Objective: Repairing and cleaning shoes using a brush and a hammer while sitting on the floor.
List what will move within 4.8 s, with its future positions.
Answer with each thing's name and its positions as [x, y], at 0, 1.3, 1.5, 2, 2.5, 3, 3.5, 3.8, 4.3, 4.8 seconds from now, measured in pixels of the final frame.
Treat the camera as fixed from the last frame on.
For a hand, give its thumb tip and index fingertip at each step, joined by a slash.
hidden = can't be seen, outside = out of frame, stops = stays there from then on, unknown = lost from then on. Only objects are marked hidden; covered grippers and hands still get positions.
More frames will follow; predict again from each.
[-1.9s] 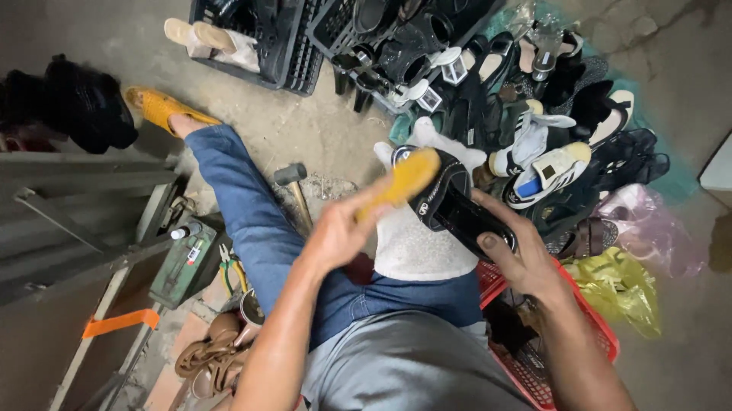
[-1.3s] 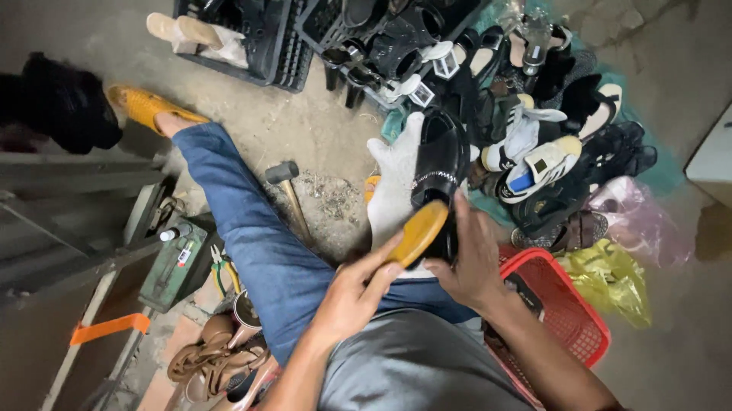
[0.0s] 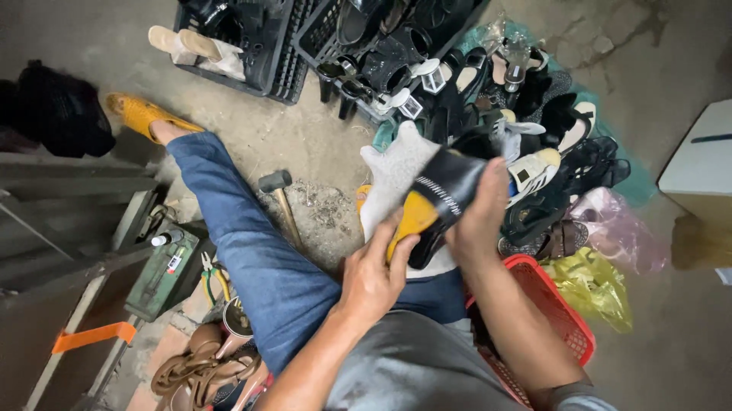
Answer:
yellow wooden shoe brush: [414, 221] [406, 225] [409, 214] [412, 239] [379, 249] [375, 234] [366, 215] [328, 190] [436, 219] [388, 194]
black heeled mule with chain trim: [446, 196] [424, 208] [435, 199] [469, 174] [479, 177] [427, 276] [436, 275] [433, 242] [437, 178] [453, 190]
left hand: [414, 242]/[405, 213] [400, 255]/[392, 224] [405, 240]/[393, 209] [395, 274]/[389, 241] [364, 284]/[356, 257] [360, 267]/[353, 228] [355, 254]/[349, 216] [324, 229]/[307, 195] [419, 250]/[408, 206] [394, 231]/[384, 201]
right hand: [502, 152]/[467, 152] [483, 171]/[439, 172] [492, 173]/[454, 172] [515, 160]/[493, 145] [538, 135]/[494, 131] [407, 207]/[394, 220] [425, 203]/[422, 211] [461, 186]/[439, 193] [487, 174]/[508, 165] [494, 185]/[500, 184]

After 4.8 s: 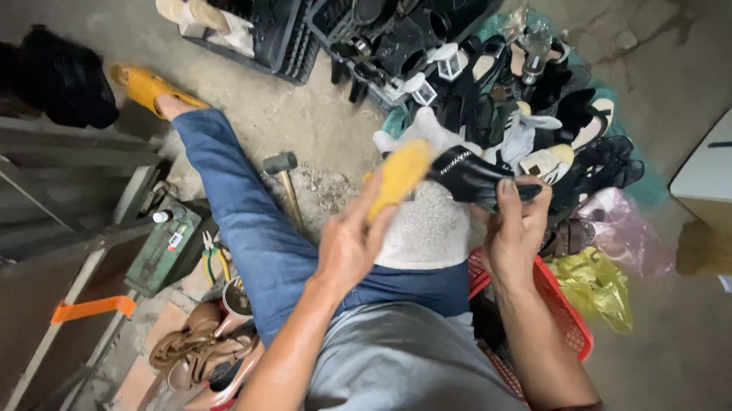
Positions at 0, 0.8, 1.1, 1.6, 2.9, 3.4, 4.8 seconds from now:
yellow wooden shoe brush: [399, 177] [393, 177] [384, 169] [404, 202] [404, 214] [429, 217] [401, 179]
black heeled mule with chain trim: [467, 177] [457, 202] [441, 207] [454, 193] [450, 205] [451, 193] [446, 189]
left hand: [403, 215]/[394, 184] [391, 206]/[382, 166] [382, 198]/[371, 159] [394, 235]/[393, 194] [381, 235]/[378, 215] [398, 241]/[404, 208] [393, 207]/[384, 172]
right hand: [512, 173]/[517, 173] [466, 213]/[466, 165] [449, 204]/[454, 195] [479, 176]/[483, 181] [409, 245]/[419, 247] [419, 235]/[433, 237] [474, 165]/[456, 175]

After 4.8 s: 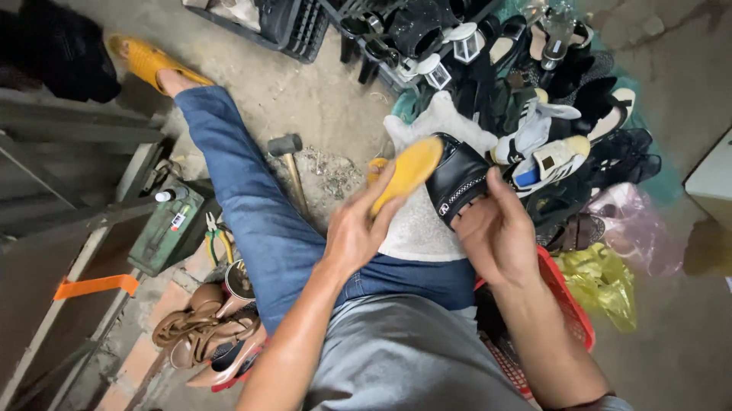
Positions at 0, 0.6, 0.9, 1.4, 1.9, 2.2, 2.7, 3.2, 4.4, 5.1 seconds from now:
yellow wooden shoe brush: [411, 170] [425, 171] [395, 156] [417, 205] [407, 211] [386, 186] [415, 190] [426, 192] [423, 179] [420, 154]
black heeled mule with chain trim: [460, 183] [464, 187] [458, 186] [461, 151] [461, 140] [459, 145] [461, 192] [457, 202] [449, 196] [444, 189]
left hand: [400, 199]/[392, 162] [410, 203]/[410, 165] [387, 198]/[373, 149] [412, 234]/[409, 198] [396, 236]/[390, 205] [386, 218]/[379, 187] [406, 223]/[402, 186] [421, 235]/[418, 195] [396, 200]/[397, 164] [408, 196]/[404, 158]
right hand: [491, 158]/[471, 169] [499, 159]/[465, 167] [510, 147]/[459, 156] [504, 129]/[471, 146] [523, 135]/[468, 127] [529, 142]/[475, 144] [514, 175]/[446, 174] [506, 189]/[441, 190] [471, 188]/[462, 216] [468, 191]/[445, 207]

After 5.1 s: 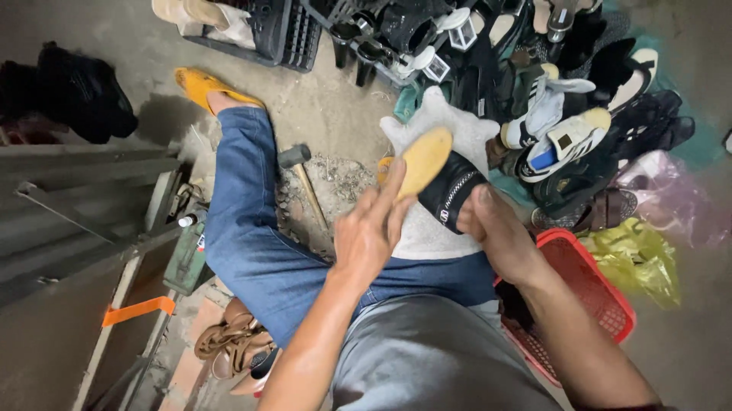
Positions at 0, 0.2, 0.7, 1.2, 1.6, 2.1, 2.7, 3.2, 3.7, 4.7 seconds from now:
yellow wooden shoe brush: [421, 163] [408, 194] [392, 152] [417, 178] [449, 218] [380, 219] [411, 245] [396, 169] [431, 222] [239, 255]
black heeled mule with chain trim: [453, 192] [451, 193] [441, 190] [452, 197] [442, 187] [433, 227] [437, 219] [428, 194] [439, 159] [307, 260]
left hand: [413, 206]/[405, 169] [405, 227]/[395, 195] [385, 193]/[370, 156] [419, 221]/[408, 182] [428, 244]/[426, 213] [377, 268]/[375, 241] [382, 264]/[380, 245] [387, 204]/[380, 161] [413, 244]/[397, 209] [269, 272]/[246, 262]
right hand: [477, 192]/[456, 209] [482, 192]/[471, 217] [476, 191]/[468, 229] [507, 186]/[456, 198] [481, 211]/[440, 205] [394, 268]/[405, 269] [388, 264]/[401, 245] [449, 222]/[424, 189] [534, 153]/[481, 177] [341, 296]/[324, 256]

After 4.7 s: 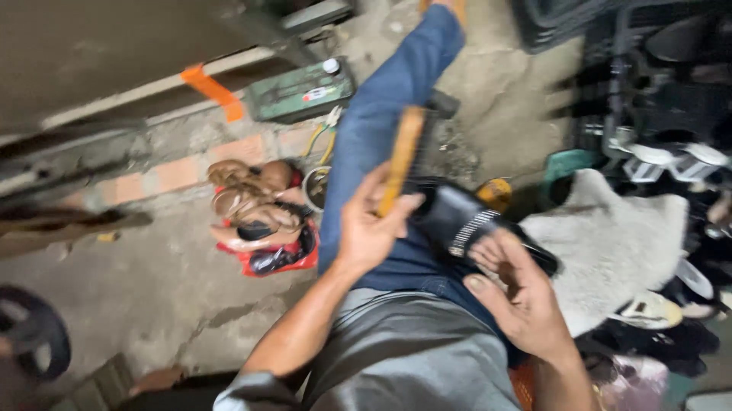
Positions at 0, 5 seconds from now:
yellow wooden shoe brush: [403, 158] [322, 159]
black heeled mule with chain trim: [467, 225] [288, 149]
left hand: [416, 198]/[395, 167] [328, 178]/[317, 175]
right hand: [472, 283]/[487, 238] [699, 341]/[711, 327]

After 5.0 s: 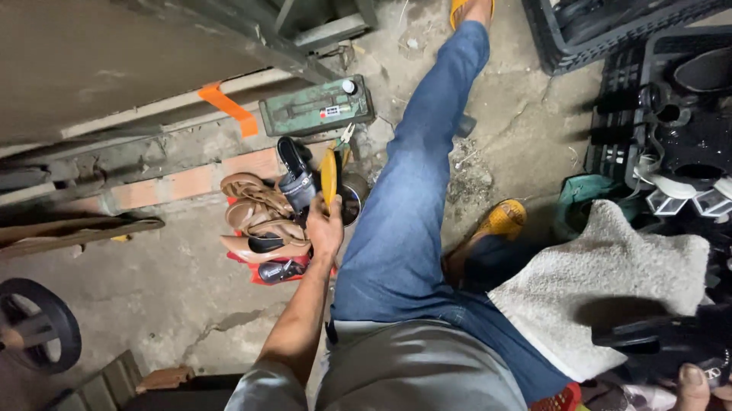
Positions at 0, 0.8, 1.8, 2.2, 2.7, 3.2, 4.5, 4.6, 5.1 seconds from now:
black heeled mule with chain trim: [669, 346] [640, 339] [584, 377] [599, 327] [637, 361] [637, 334] [618, 323] [623, 327] [629, 333]
rubber mallet with wooden handle: [464, 127] [464, 127] [433, 139] [479, 119] [557, 251] [577, 265] [620, 317] [631, 324] [661, 309]
left hand: [336, 198]/[324, 194] [327, 190]/[335, 202] [434, 156]/[416, 152] [472, 139]/[466, 145] [526, 269]/[536, 263] [539, 285]/[532, 288] [587, 326]/[572, 334] [596, 333]/[577, 339] [629, 325]/[611, 325]
right hand: [711, 385]/[724, 371] [634, 352]/[614, 344] [592, 401]/[593, 385] [606, 344]/[582, 334] [603, 340]/[581, 333] [597, 325]/[582, 324] [611, 347]/[608, 328] [611, 350]/[607, 330] [618, 356]/[647, 327]

